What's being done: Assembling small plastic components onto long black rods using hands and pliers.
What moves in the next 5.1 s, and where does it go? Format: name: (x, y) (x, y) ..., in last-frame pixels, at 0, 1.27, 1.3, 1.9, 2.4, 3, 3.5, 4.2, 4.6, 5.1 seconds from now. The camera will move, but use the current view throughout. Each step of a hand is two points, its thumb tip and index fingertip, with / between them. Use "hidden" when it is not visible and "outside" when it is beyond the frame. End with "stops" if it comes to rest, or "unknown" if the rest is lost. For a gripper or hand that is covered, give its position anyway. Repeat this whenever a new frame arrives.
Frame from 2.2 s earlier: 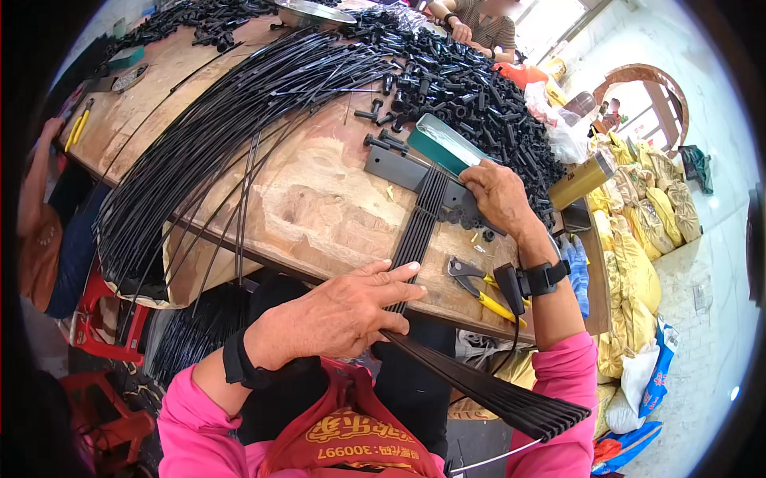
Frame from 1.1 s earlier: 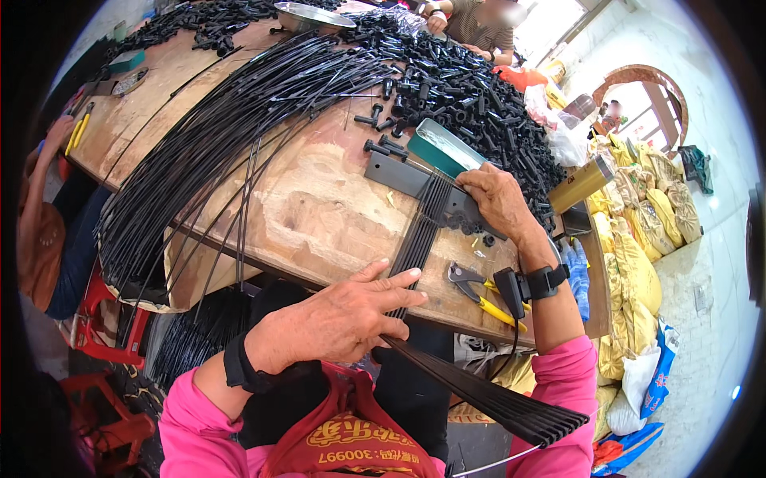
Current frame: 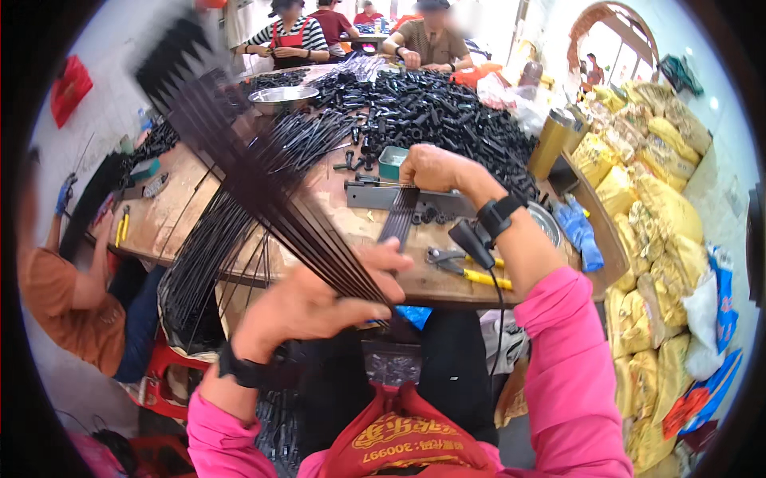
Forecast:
bundle of long black rods: (329, 257) (438, 371) (446, 369) (425, 349) (363, 284) (382, 292) (394, 270) (408, 329) (383, 322) (395, 331)
left hand: (380, 318)/(392, 298) (391, 375)/(392, 348) (392, 383)/(393, 352) (433, 358)/(431, 326) (381, 287)/(394, 294) (403, 299)/(411, 300) (402, 298)/(410, 307) (414, 330)/(415, 326) (390, 318)/(399, 320) (401, 333)/(402, 327)
right hand: (421, 182)/(410, 189) (514, 340)/(499, 345) (515, 340)/(505, 348) (408, 365)/(405, 348) (451, 290)/(446, 283) (446, 236)/(386, 235) (378, 278)/(382, 273) (407, 120)/(387, 112) (395, 125)/(399, 128) (361, 160)/(365, 154)

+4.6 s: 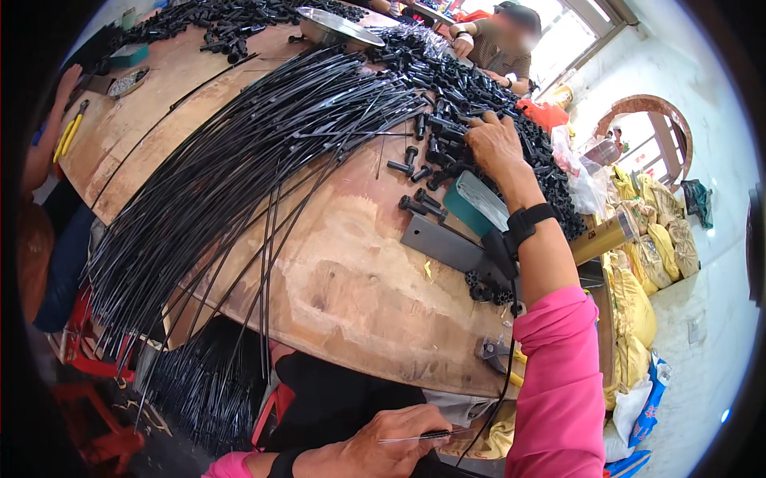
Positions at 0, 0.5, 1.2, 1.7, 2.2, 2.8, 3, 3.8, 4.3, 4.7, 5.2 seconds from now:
bundle of long black rods: (433, 435) (432, 433) (405, 410) (407, 391) (396, 395) (395, 411) (402, 418) (410, 416) (414, 424) (422, 417) (409, 412)
short black plastic notched tube: hidden hidden (481, 228) (469, 364) (459, 380) (463, 397) (468, 405) (454, 390) (454, 395) (447, 387) (441, 377)
long black plastic runner sleeve: hidden (439, 164) (519, 225) (503, 362) (493, 362) (500, 379) (507, 390) (485, 401) (489, 407) (489, 396) (490, 340)
left hand: (452, 442)/(448, 431) (440, 439)/(440, 429) (409, 419)/(417, 415) (419, 399)/(411, 384) (419, 396)/(416, 379) (428, 412)/(430, 388) (434, 416)/(436, 392) (432, 416)/(433, 394) (434, 421)/(429, 401) (442, 413)/(446, 370) (443, 405)/(453, 369)
right hand: (474, 140)/(473, 145) (432, 174)/(437, 166) (478, 235)/(490, 236) (474, 366)/(467, 343) (467, 367)/(454, 359) (469, 392)/(453, 379) (473, 408)/(461, 383) (447, 410)/(458, 397) (452, 420)/(446, 400) (452, 408)/(453, 386) (505, 321)/(481, 315)

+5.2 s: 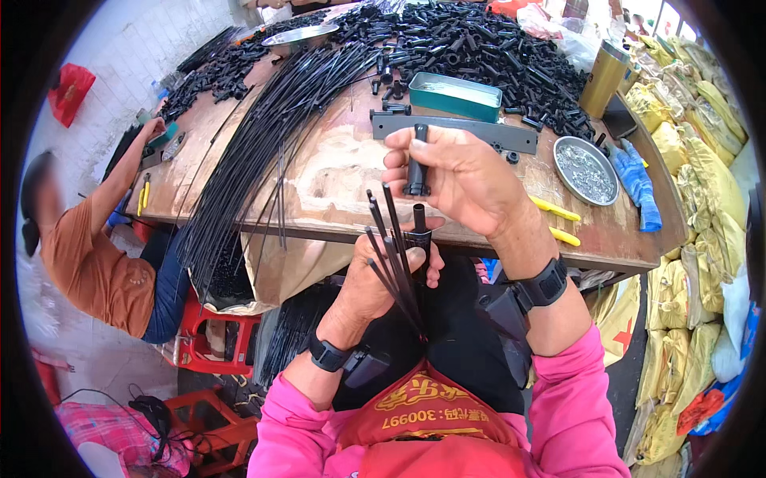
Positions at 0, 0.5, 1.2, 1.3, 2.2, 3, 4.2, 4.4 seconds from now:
bundle of long black rods: (397, 265) (394, 268) (387, 270) (386, 273) (392, 279) (494, 292) (520, 298) (516, 304)
short black plastic notched tube: (419, 225) (418, 228) (412, 240) (412, 241) (426, 245) (492, 256) (508, 262) (508, 263)
long black plastic runner sleeve: (418, 161) (415, 178) (410, 193) (411, 197) (429, 205) (514, 224) (537, 234) (537, 235)
left hand: (425, 251)/(438, 219) (422, 249)/(432, 222) (415, 252)/(429, 231) (416, 254)/(431, 232) (424, 262)/(438, 247) (486, 279)/(474, 272) (509, 277)/(510, 242) (501, 282)/(491, 271)
right hand: (413, 138)/(396, 143) (418, 153)/(398, 164) (404, 188)/(393, 173) (405, 195)/(395, 180) (434, 236)/(431, 193) (484, 268)/(480, 238) (507, 274)/(517, 249) (506, 272)/(515, 239)

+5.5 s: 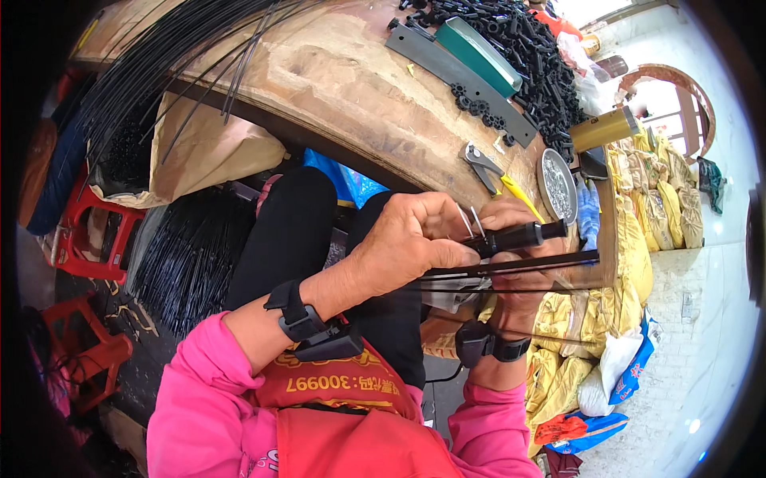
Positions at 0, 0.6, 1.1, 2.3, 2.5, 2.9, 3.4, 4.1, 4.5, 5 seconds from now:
bundle of long black rods: (473, 275) (468, 288) (460, 306) (455, 304) (459, 309) (460, 316) (410, 217) (194, 146) (182, 157) (188, 158)
short black plastic notched tube: (481, 246) (478, 249) (467, 274) (467, 272) (469, 277) (467, 288) (377, 239) (228, 157) (226, 177) (236, 181)
long black plastic runner sleeve: (527, 235) (522, 242) (515, 274) (516, 263) (521, 270) (517, 284) (460, 170) (197, 121) (197, 141) (204, 145)
left hand: (470, 254)/(464, 235) (468, 259)/(457, 248) (455, 285)/(452, 251) (454, 279)/(448, 270) (455, 292)/(447, 277) (457, 297)/(450, 269) (403, 210)/(416, 199) (179, 161)/(257, 129) (177, 184)/(267, 144) (207, 197)/(259, 156)
right hand: (486, 269)/(490, 226) (474, 262)/(497, 228) (462, 297)/(478, 257) (470, 300)/(477, 252) (477, 307)/(479, 264) (466, 319)/(470, 279) (425, 205)/(444, 197) (271, 208)/(296, 160) (255, 206)/(260, 172) (256, 216)/(269, 189)

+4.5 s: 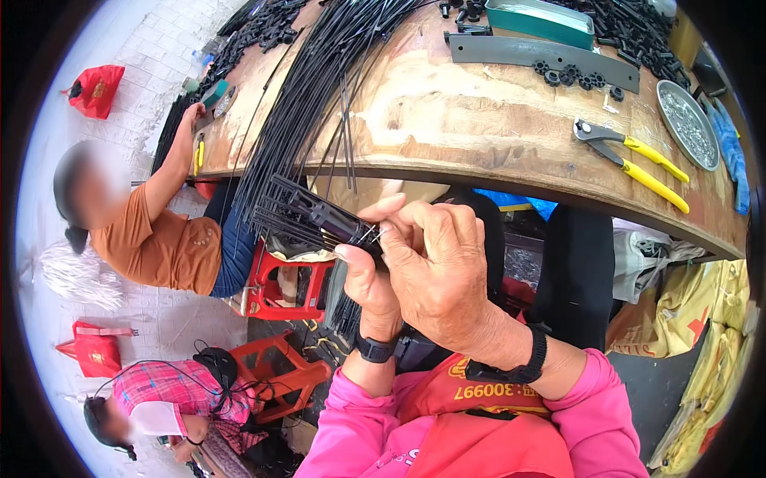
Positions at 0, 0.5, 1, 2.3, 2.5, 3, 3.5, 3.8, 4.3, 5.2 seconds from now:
bundle of long black rods: (326, 233) (332, 231) (341, 230) (415, 217) (412, 208) (425, 202) (448, 208) (459, 218) (485, 211) (481, 202)
short black plastic notched tube: (366, 237) (378, 236) (386, 237) (450, 221) (445, 215) (449, 208) (463, 205) (477, 219) hidden hidden
long black plastic runner sleeve: (333, 219) (342, 218) (353, 219) (418, 192) (414, 186) (427, 180) (451, 160) (471, 173) (502, 185) (491, 191)
yellow-handled pliers: (631, 160) (631, 160) (631, 160) (631, 160) (631, 160) (627, 154) (587, 255) (516, 305) (562, 292) (559, 259)
left hand: (326, 253)/(394, 198) (353, 256)/(394, 208) (366, 253)/(422, 209) (454, 241)/(487, 188) (455, 228)/(482, 190) (446, 221)/(487, 211) (456, 206)/(506, 216) (465, 238)/(520, 228) (516, 246)/(525, 233) (519, 237)/(523, 217)
right hand: (398, 251)/(389, 227) (398, 259)/(396, 240) (404, 265)/(403, 245) (493, 233)/(497, 239) (497, 235)/(508, 220) (642, 187)/(653, 173) (616, 297)/(586, 296) (559, 347)/(496, 333) (558, 337)/(566, 292) (559, 299)/(598, 254)

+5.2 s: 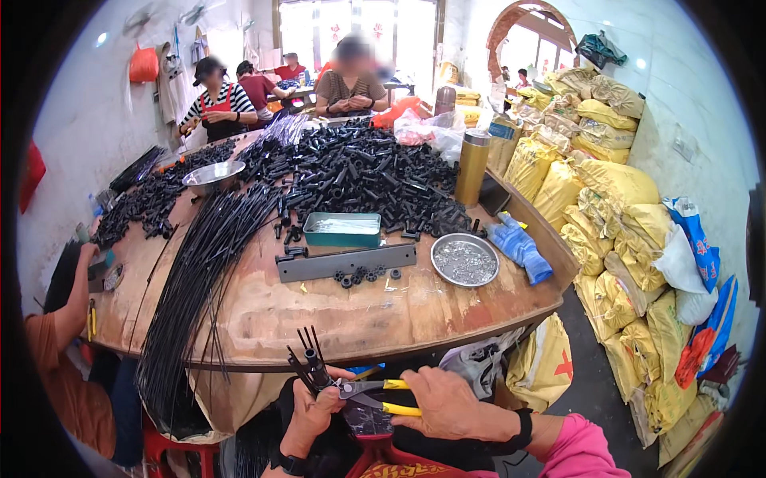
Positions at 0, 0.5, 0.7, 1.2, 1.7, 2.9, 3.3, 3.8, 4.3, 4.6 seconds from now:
bundle of long black rods: (311, 376) (315, 382) (320, 376) (309, 387) (298, 384) (301, 396) (320, 405) (330, 398) (340, 411) (336, 403)
long black plastic runner sleeve: (316, 368) (321, 375) (327, 367) (314, 381) (303, 369) (308, 380) (332, 397) (338, 389) (347, 407) (343, 401)
yellow-handled pliers: (383, 396) (388, 419) (386, 394) (379, 423) (362, 425) (360, 434) (373, 448) (383, 436) (405, 435) (405, 436)
left hand: (337, 391)/(347, 378) (329, 399)/(355, 387) (342, 386)/(355, 378) (316, 402)/(347, 388) (303, 400)/(336, 386) (308, 408)/(340, 394) (332, 424)/(358, 413) (341, 414)/(357, 407) (361, 424)/(367, 415) (354, 419)/(367, 403)
right hand: (394, 419)/(411, 381) (408, 432)/(410, 429) (400, 414)/(414, 374) (400, 441)/(404, 430) (393, 472)/(386, 433) (394, 443)/(385, 459) (417, 443)/(382, 464) (419, 438)/(406, 454) (429, 475)/(430, 438) (442, 460)/(430, 449)

